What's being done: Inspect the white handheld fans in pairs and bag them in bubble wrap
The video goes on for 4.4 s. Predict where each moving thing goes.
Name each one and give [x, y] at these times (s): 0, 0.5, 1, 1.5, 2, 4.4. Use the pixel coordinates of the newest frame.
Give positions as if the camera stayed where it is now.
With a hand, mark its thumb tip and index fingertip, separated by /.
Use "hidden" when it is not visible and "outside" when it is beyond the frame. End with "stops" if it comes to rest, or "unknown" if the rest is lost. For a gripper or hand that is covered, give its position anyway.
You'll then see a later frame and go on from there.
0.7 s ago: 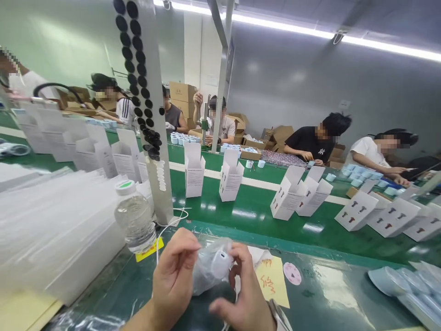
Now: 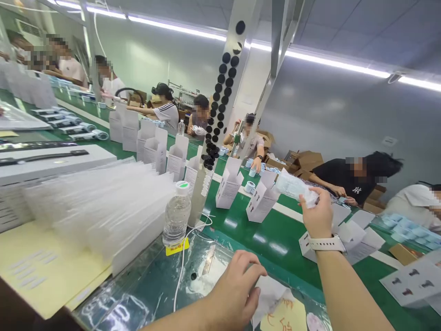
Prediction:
pale blue-white handheld fan: [295, 188] [286, 192] [282, 189] [284, 195] hidden hidden
bubble wrap bag: [294, 188] [285, 192] [281, 189] [284, 195] hidden hidden
left hand: [250, 292]/[267, 281] [251, 304]/[267, 284] [243, 283]/[255, 269] [240, 279]/[252, 265] [239, 281]/[250, 267] unknown
right hand: [301, 195]/[309, 191] [292, 194]/[294, 190] [280, 181]/[284, 179] [289, 189]/[293, 184] [282, 201]/[285, 197] outside

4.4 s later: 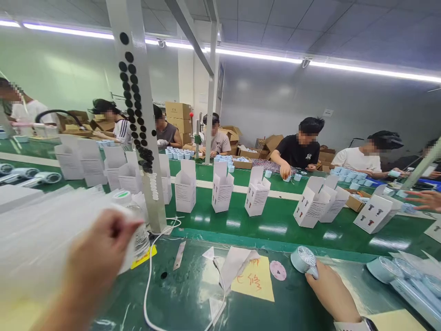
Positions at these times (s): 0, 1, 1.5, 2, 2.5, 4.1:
pale blue-white handheld fan: [307, 265] [227, 253] [217, 264] [203, 281] [195, 279] hidden
bubble wrap bag: hidden [180, 250] [180, 250] [200, 285] [185, 285] hidden
white charging cable: [147, 317] outside outside [141, 302] stops
right hand: [311, 273]/[309, 269] [235, 271]/[233, 262] [225, 282]/[223, 268] [204, 299]/[207, 299] [206, 276]/[202, 264] [211, 177]/[216, 175]

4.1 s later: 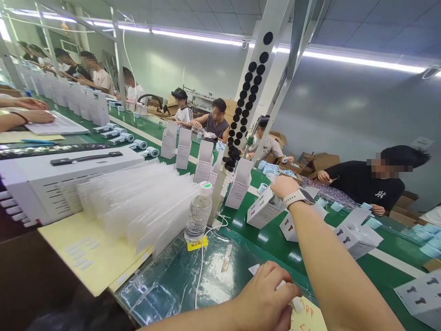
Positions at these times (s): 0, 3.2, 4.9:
bubble wrap bag: hidden [232, 249] [288, 262]
white charging cable: [198, 285] outside [203, 273]
left hand: [285, 310]/[299, 297] [257, 283]/[266, 283] [307, 320]/outside

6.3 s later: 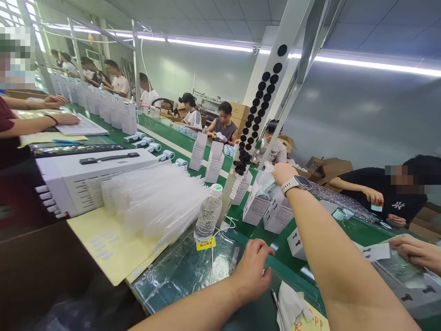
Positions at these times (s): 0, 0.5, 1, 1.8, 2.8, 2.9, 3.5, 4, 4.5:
open white product box: [256, 202] [260, 202] [262, 204] [265, 205] [278, 206] stops
left hand: [263, 275]/[275, 259] [264, 278]/[276, 262] [265, 280]/[275, 262] [261, 274]/[271, 261] [266, 285]/[272, 281] [268, 291]/[274, 285] [267, 296]/[273, 287] [265, 279]/[271, 277] [266, 289]/[265, 289]
right hand: [269, 174]/[274, 171] [271, 177]/[280, 172] [269, 187]/[278, 174] [269, 198]/[271, 193] [282, 281]/[274, 268] [285, 286]/[274, 271] [289, 290]/[273, 273] [276, 272]/[276, 265] [279, 274]/[275, 264]

